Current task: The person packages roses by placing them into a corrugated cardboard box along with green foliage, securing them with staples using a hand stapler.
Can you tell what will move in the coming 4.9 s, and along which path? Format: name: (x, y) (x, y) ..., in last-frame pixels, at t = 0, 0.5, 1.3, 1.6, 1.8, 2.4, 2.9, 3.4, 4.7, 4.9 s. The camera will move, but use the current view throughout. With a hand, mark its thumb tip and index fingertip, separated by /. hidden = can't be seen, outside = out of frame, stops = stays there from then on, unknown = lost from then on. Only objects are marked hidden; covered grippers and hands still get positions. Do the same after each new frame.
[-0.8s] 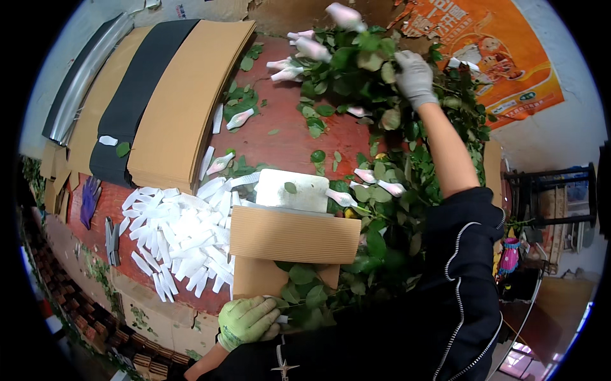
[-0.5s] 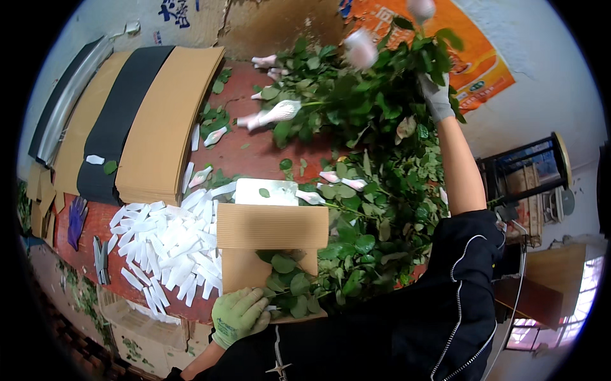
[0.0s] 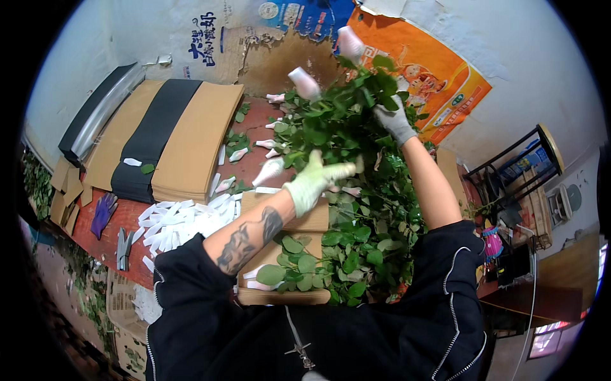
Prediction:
bunch of leafy pink roses with white net sleeves: (346, 112) (363, 109) (376, 119) (364, 118) (379, 106) (519, 196) (484, 203) (292, 247) (300, 239) (299, 244)
left hand: (353, 168)/(320, 153) (364, 113)/(356, 107) (369, 111)/(378, 104) (372, 101)/(373, 96) (384, 87)/(377, 92) (279, 259)/(289, 238) (276, 286)/(275, 263) (267, 286)/(265, 266) (255, 256)/(258, 249) (258, 261)/(261, 251)
right hand: (371, 107)/(372, 94) (381, 117)/(377, 102) (381, 129)/(383, 110) (377, 146)/(383, 111) (379, 135)/(411, 99) (550, 219)/(553, 208) (480, 207)/(480, 195) (301, 250)/(297, 236) (278, 277)/(274, 270) (287, 284)/(288, 278)

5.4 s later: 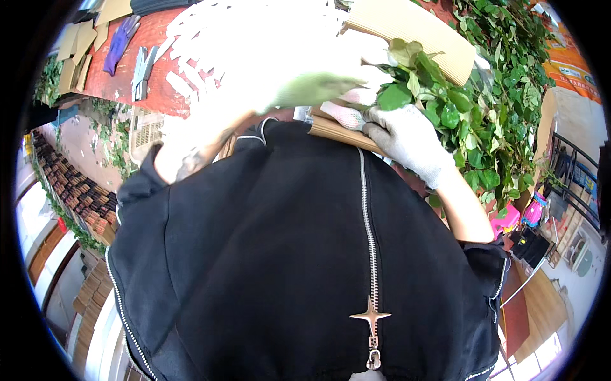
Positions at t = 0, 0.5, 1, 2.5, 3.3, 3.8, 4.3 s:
bunch of leafy pink roses with white net sleeves: (418, 84) (419, 84) (452, 112) (393, 81) (392, 81) (386, 81) (391, 81)
left hand: (358, 104)/(371, 92) (325, 114)/(324, 107) (321, 96)/(327, 79) (311, 87)/(319, 66) (333, 87)/(339, 73) (328, 97)/(340, 89) (317, 82)/(325, 67)
right hand: (369, 129)/(372, 125) (380, 133)/(374, 121) (409, 152)/(404, 138) (399, 95)/(376, 79) (408, 88)/(380, 75) (400, 75)/(374, 66) (404, 65)/(380, 55)

